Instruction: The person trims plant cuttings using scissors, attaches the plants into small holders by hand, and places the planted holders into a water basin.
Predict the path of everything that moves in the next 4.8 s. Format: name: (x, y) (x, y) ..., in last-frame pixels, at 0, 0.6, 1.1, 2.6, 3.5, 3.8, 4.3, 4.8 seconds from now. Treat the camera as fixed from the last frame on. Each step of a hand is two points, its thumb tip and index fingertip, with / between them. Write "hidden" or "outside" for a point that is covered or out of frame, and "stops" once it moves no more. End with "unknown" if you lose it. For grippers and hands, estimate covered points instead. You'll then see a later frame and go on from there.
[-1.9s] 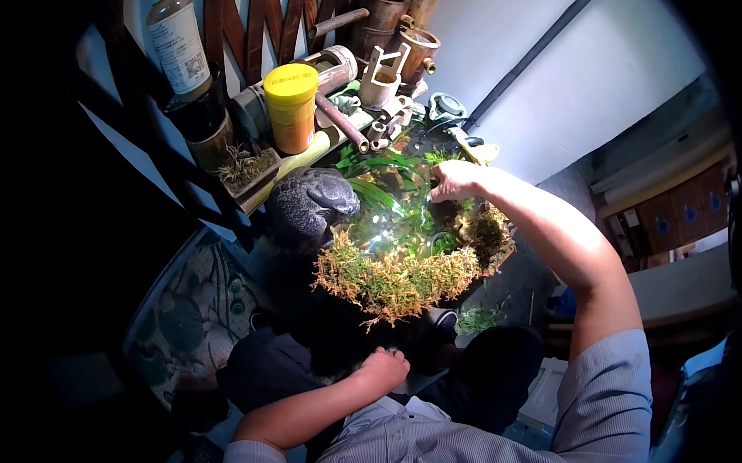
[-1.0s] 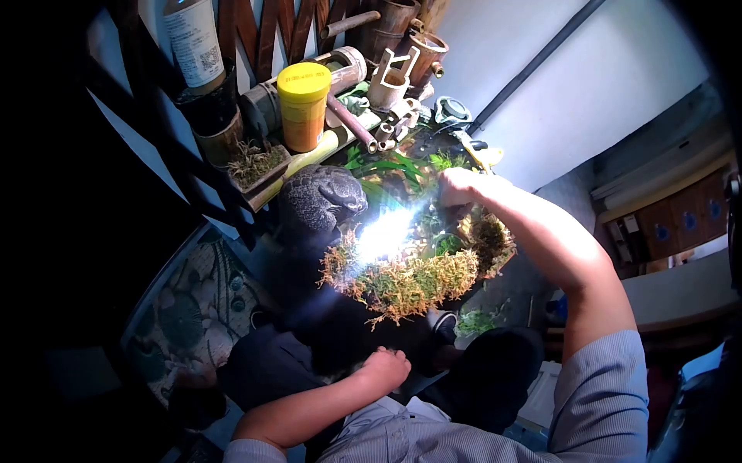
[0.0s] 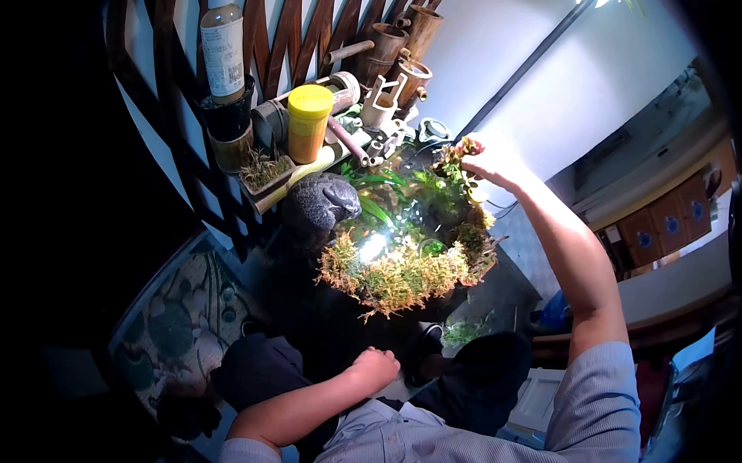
reddish-green leafy plant in small holder: (458, 157) (530, 191) (472, 358) (438, 351) (435, 343) (444, 344) (443, 341) (462, 358)
left hand: (385, 371)/(385, 367) (420, 363)/(420, 348) (460, 368)/(462, 324) (430, 358)/(428, 352) (438, 364)/(438, 340) (448, 366)/(447, 339) (448, 364)/(447, 342) (449, 375)/(461, 348)
right hand: (464, 162)/(459, 153) (537, 198)/(527, 189) (483, 354)/(477, 347) (463, 332)/(459, 331) (533, 318)/(535, 318) (462, 359)/(457, 353) (457, 355)/(454, 357) (458, 370)/(461, 336)

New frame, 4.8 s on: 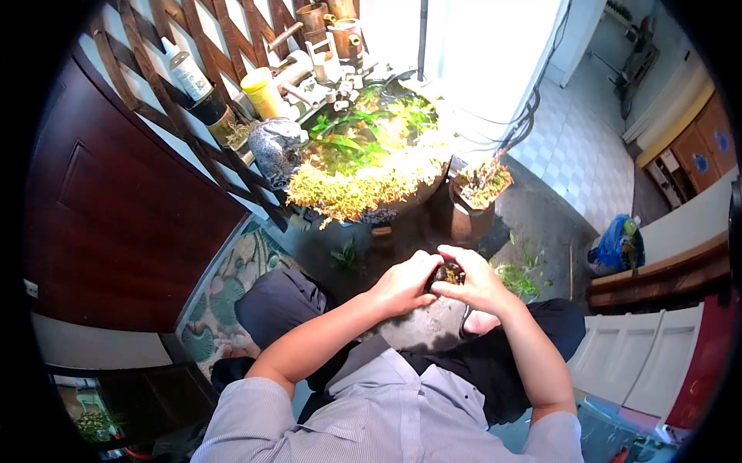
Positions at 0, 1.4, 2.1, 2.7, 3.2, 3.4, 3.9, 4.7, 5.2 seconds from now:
reddish-green leafy plant in small holder: (446, 275) (383, 110) (382, 145) (392, 159) hidden hidden hidden hidden hidden
left hand: (435, 297)/(443, 262) (386, 311)/(392, 294) (384, 297)/(388, 291) (383, 295)/(388, 290) (383, 296)/(387, 291) (385, 297)/(389, 291) (386, 294)/(389, 290) (390, 298)/(391, 298) (389, 298)/(392, 299)
right hand: (439, 288)/(446, 251) (381, 119)/(390, 99) (382, 146)/(389, 134) (394, 148)/(397, 145) (389, 151)/(389, 149) (390, 154)/(391, 151) (377, 136)/(382, 133) (341, 184)/(336, 182) (358, 185)/(351, 182)

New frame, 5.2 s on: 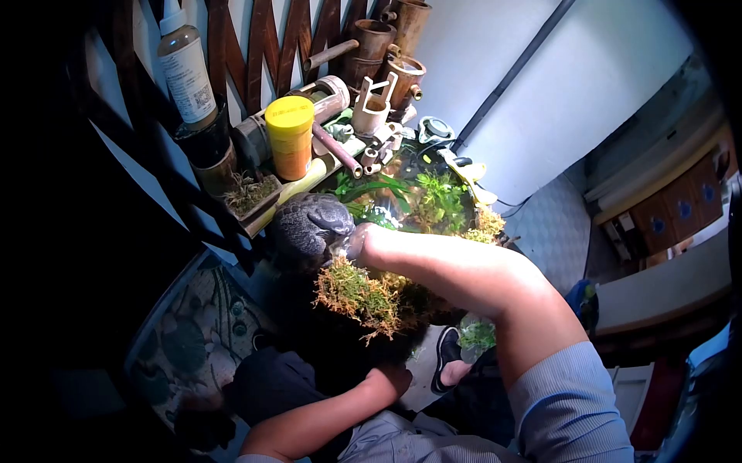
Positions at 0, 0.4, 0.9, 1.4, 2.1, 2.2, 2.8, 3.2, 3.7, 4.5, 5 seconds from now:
feathery green plant in white ring holder: hidden hidden (361, 234) (388, 207) (468, 127) (474, 113) (497, 113) (537, 131) (644, 232) (572, 314) (539, 315)
left hand: (400, 381)/(399, 379) (399, 382)/(399, 378) (395, 380)/(395, 374) (392, 381)/(395, 373) (389, 386)/(394, 376) (391, 389)/(394, 376) (387, 392)/(393, 379) (388, 395)/(392, 378) (445, 395)/(443, 386) (581, 300)/(579, 305) (550, 308)/(543, 312)
right hand: (375, 265)/(363, 258) (363, 261)/(365, 257) (366, 251)/(358, 221) (391, 224)/(381, 197) (485, 124)/(476, 103) (497, 110)/(487, 83) (516, 109)/(512, 87) (582, 127)/(555, 95) (655, 236)/(653, 229) (581, 318)/(564, 318) (477, 406)/(474, 409)

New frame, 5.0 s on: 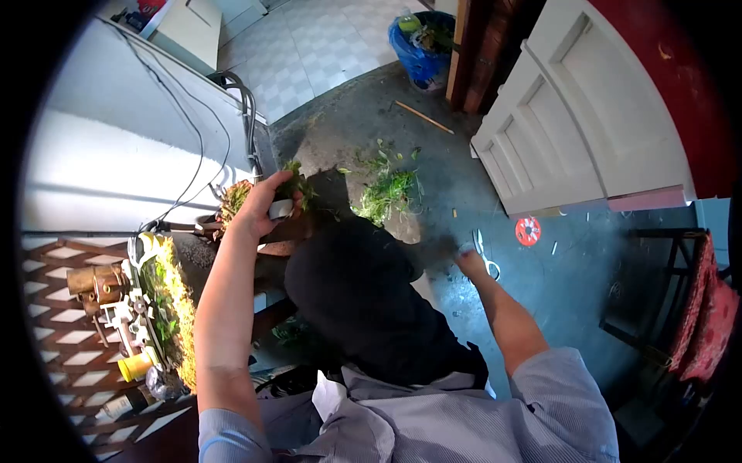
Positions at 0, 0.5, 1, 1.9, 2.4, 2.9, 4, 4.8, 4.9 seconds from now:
feathery green plant in white ring holder: (288, 194) (309, 180) (316, 166) (366, 161) (285, 164) (231, 281) (239, 352) (253, 325) (258, 323)
metal scissors: (485, 259) (481, 255) (440, 241) (390, 198) (458, 225) (473, 259) hidden hidden hidden
left hand: (288, 171)/(293, 180) (297, 199)/(284, 182) (311, 182)/(300, 163) (364, 182)/(355, 158) (300, 146)/(304, 153) (220, 279)/(225, 259) (250, 366)/(246, 339) (275, 339)/(236, 327) (282, 341)/(242, 326)
right hand: (451, 257)/(458, 257) (475, 276)/(489, 270) (441, 257)/(444, 250) (399, 196)/(384, 221) (454, 237)/(461, 239) (469, 270)/(477, 270) (256, 343)/(266, 340) (270, 336)/(274, 328) (270, 335)/(270, 326)

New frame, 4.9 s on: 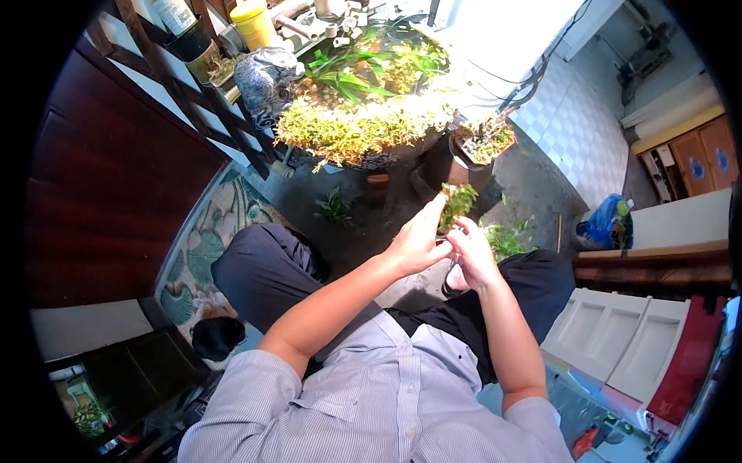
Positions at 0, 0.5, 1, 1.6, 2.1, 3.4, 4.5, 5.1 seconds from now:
feathery green plant in white ring holder: (454, 208) (452, 221) (449, 222) (446, 219) (429, 221) (426, 226) (434, 235) (434, 228)
left hand: (451, 242)/(439, 189) (441, 228)/(439, 202) (421, 221)/(431, 213) (388, 194)/(430, 208) (435, 234)/(439, 220) (424, 233)/(427, 223) (423, 241)/(419, 220) (422, 232)/(420, 218)
right hand: (450, 227)/(445, 219) (466, 221)/(463, 207) (464, 228)/(454, 218) (457, 229)/(453, 221) (444, 240)/(444, 228) (480, 220)/(479, 228) (444, 224)/(445, 219) (461, 212)/(460, 212)

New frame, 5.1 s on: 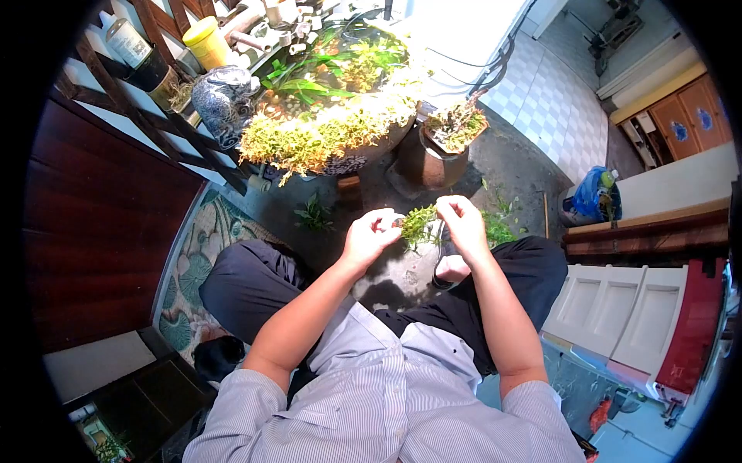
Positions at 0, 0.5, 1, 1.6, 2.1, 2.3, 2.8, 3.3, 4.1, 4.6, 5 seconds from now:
feathery green plant in white ring holder: (412, 225) (401, 216) (403, 223) (400, 222) (402, 242) (394, 241) (392, 213) (382, 204) hidden hidden hidden
left hand: (399, 231)/(396, 217) (392, 226)/(392, 224) (390, 228)/(390, 229) (386, 228)/(395, 237) (388, 245)/(387, 236) (384, 243)/(381, 230) (380, 210)/(379, 209) (379, 222)/(379, 215) (378, 209)/(379, 209) (373, 219)/(379, 222) (380, 211)/(383, 215)
right hand: (437, 205)/(437, 205) (415, 235)/(423, 210) (446, 216)/(445, 208) (418, 228)/(421, 225) (401, 261)/(393, 217) (391, 262)/(383, 224) (384, 223)/(386, 193) (380, 212)/(386, 194) (381, 207)/(390, 198) (380, 210)/(395, 203) (382, 210)/(395, 204)

